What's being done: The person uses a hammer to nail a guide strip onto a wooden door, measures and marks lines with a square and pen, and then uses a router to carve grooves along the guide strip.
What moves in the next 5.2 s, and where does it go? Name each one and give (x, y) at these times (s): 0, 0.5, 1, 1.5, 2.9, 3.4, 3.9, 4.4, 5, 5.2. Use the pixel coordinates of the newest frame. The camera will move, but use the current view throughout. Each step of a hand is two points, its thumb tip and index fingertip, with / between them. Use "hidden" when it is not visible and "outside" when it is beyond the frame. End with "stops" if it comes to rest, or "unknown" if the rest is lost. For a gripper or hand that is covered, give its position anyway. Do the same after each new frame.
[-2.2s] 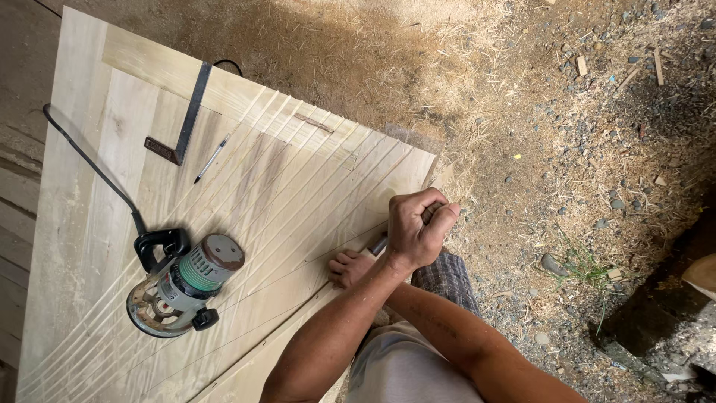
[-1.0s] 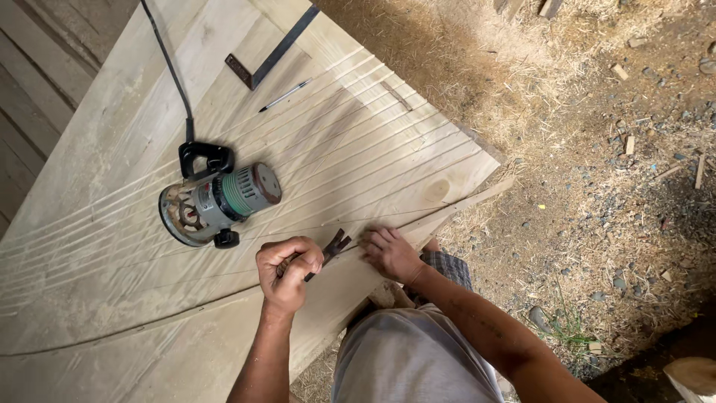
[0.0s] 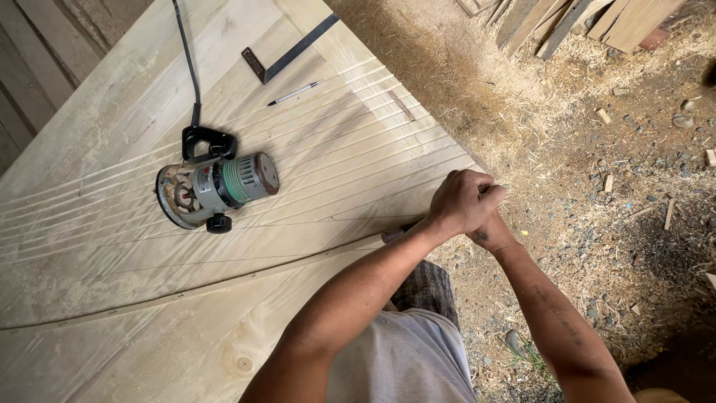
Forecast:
claw hammer with wooden handle: (425, 222) (454, 223) (427, 237) (307, 281) (386, 241) (384, 242) (289, 285) (349, 255) (345, 264) (337, 264)
long thin wooden guide strip: (229, 282) (174, 260) (174, 260) (174, 260) (174, 260) (174, 260) (227, 256) (244, 251) (257, 250) (263, 238)
left hand: (500, 189)/(481, 209) (476, 225)/(468, 234) (419, 230)/(421, 238) (268, 299)/(275, 303) (384, 260)/(375, 261) (380, 263)/(370, 263) (311, 279)/(316, 291) (373, 250)/(357, 251) (356, 258)/(355, 263) (348, 261)/(350, 266)
right hand: (459, 221)/(458, 209) (449, 222)/(449, 199) (451, 236)/(443, 233) (428, 206)/(426, 207) (413, 207)/(411, 208) (416, 208)/(415, 212) (404, 231)/(405, 213) (415, 226)/(411, 217) (407, 241)/(400, 222) (402, 239)/(392, 225)

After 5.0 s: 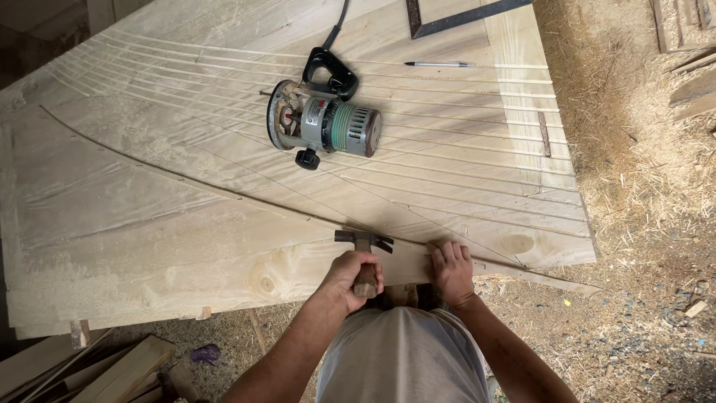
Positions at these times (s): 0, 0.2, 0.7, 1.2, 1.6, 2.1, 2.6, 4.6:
claw hammer with wooden handle: (364, 256) (357, 253) (274, 261) (280, 271) (337, 281) (358, 285) (332, 267) (242, 274)
long thin wooden guide strip: (296, 214) (305, 207) (288, 200) (300, 179) (296, 186) (286, 202) (288, 201) (301, 215)
metal try square with dark handle: (453, 20) (453, 20) (453, 20) (453, 20) hidden hidden hidden outside
ballpoint pen: (437, 64) (437, 64) (437, 64) (437, 64) (437, 64) (437, 64) (437, 64) (470, 0)
left hand: (375, 256)/(372, 260) (367, 255)/(367, 260) (298, 282)/(263, 275) (305, 289)/(296, 290) (346, 292)/(340, 290) (356, 294)/(357, 270) (339, 278)/(330, 263) (476, 31)/(466, 18)
right hand: (429, 262)/(430, 243) (425, 258)/(422, 242) (413, 259)/(419, 249) (435, 281)/(441, 271) (435, 284)/(426, 268) (438, 284)/(425, 271) (433, 287)/(422, 270) (509, 355)/(508, 360)

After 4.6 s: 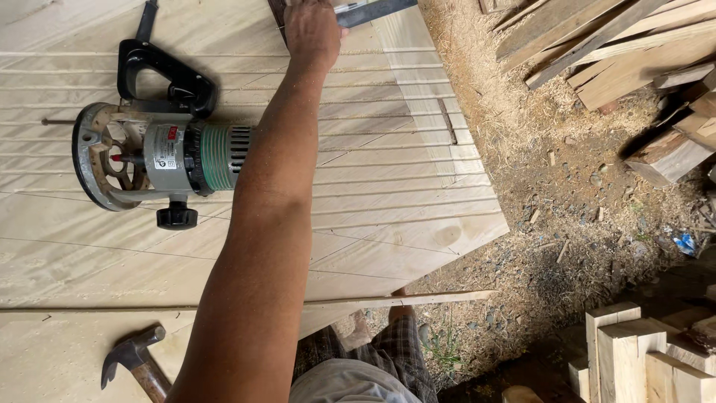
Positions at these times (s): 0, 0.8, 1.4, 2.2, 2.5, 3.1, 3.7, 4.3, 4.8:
long thin wooden guide strip: (168, 311) (168, 311) (168, 311) outside outside stops
metal try square with dark handle: (364, 13) hidden hidden hidden outside outside outside outside outside
ballpoint pen: (345, 8) hidden outside outside outside outside outside outside outside
left hand: (345, 28)/(326, 12) outside/(484, 402) (539, 392)/(530, 374) (557, 380)/(548, 384) outside (652, 268)/(646, 274) (624, 254)/(634, 265) (617, 247)/(622, 259) (638, 300)/(647, 303)
right hand: (494, 380)/(493, 381) outside (553, 321)/(537, 319) (557, 275)/(543, 280) (561, 284)/(550, 289) (552, 280)/(540, 286) (550, 280)/(547, 285) (560, 277)/(549, 284) (555, 280)/(539, 286)

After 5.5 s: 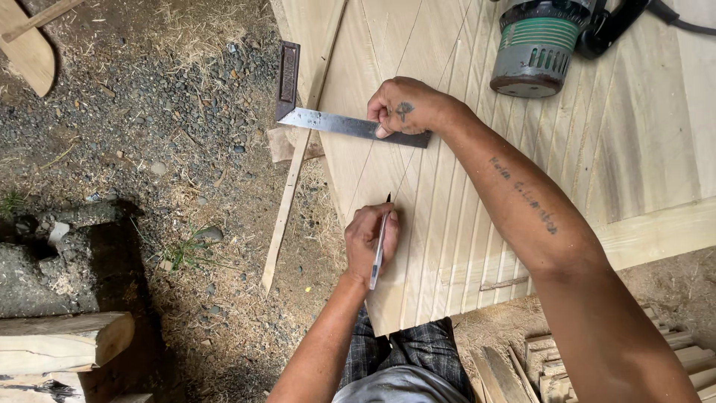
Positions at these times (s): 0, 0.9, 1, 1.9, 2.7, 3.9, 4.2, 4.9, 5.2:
metal try square with dark handle: (332, 123) (325, 139) (325, 139) (326, 134) (512, 199) (478, 209) stops
ballpoint pen: (380, 243) (384, 210) (385, 208) (374, 206) (454, 207) (442, 224) stops
left hand: (391, 217)/(392, 208) (406, 169)/(403, 167) (407, 167)/(403, 165) (405, 162)/(404, 163) (495, 257)/(493, 265) (195, 149)/(209, 145) (197, 68)/(227, 37) outside outside
right hand: (381, 140)/(377, 127) (379, 134)/(378, 127) (379, 133)/(379, 128) (380, 124)/(380, 123) (574, 201)/(567, 191) (241, 228)/(249, 229) (255, 212)/(264, 216) (277, 241)/(295, 256) (299, 267)/(305, 301)

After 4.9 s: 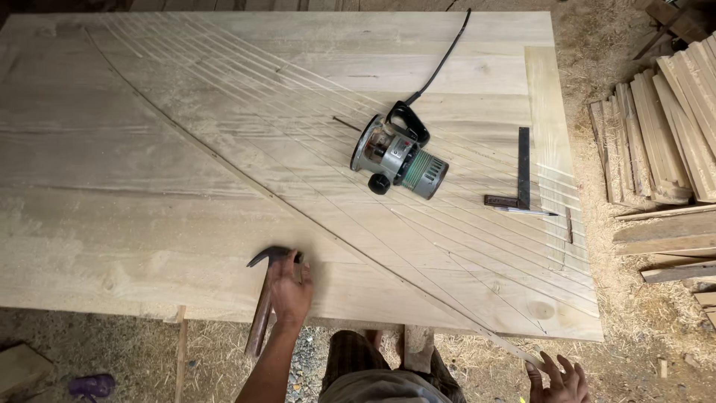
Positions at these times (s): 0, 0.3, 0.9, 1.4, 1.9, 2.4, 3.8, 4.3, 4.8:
long thin wooden guide strip: (319, 227) (319, 227) (319, 227) (319, 227) (319, 227) (319, 227) (303, 163) (314, 164) (298, 161)
gray and green electric router: (398, 159) (398, 159) (362, 138) (389, 142) (413, 152) (390, 185) (365, 183) (376, 184) (371, 186)
left hand: (305, 258)/(291, 245) (374, 188)/(372, 178) (413, 148)/(407, 108) (398, 138)/(379, 108) (416, 155)/(420, 141) (396, 195)/(399, 199) (417, 204)/(411, 206) (424, 209)/(422, 210) (430, 213)/(426, 208)
right hand: (524, 355)/(542, 346) (557, 343)/(594, 354) (533, 325)/(556, 340) (544, 332)/(552, 334) (546, 307)/(549, 306) (529, 289)/(534, 288) (525, 275)/(527, 266) (526, 275)/(527, 266) (520, 275)/(520, 259)

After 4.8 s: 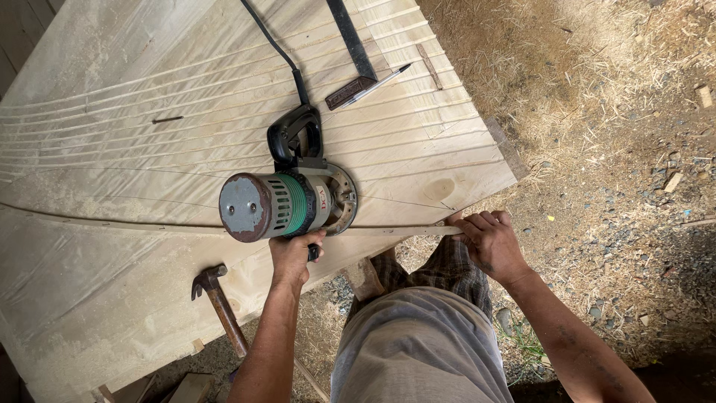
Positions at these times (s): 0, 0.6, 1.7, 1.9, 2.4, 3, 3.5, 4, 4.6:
long thin wooden guide strip: (201, 229) (196, 239) (195, 253) (193, 252) (192, 251) (190, 247) (193, 244) (195, 244) (204, 247)
gray and green electric router: (292, 204) (287, 209) (285, 213) (286, 213) (287, 213) (287, 212) (289, 209) (290, 210) (316, 217)
left hand: (320, 233)/(317, 228) (316, 237)/(310, 230) (319, 235)/(309, 229) (319, 234)/(311, 231) (320, 236)/(309, 232) (322, 234)/(309, 229) (321, 234)/(310, 227) (323, 234)/(310, 226) (349, 248)/(340, 236)
right hand: (462, 240)/(454, 222) (461, 245)/(452, 228) (457, 241)/(449, 223) (459, 242)/(449, 224) (454, 239)/(463, 218) (468, 228)/(470, 225) (496, 225)/(504, 216) (445, 238)/(459, 221) (435, 238)/(446, 236)

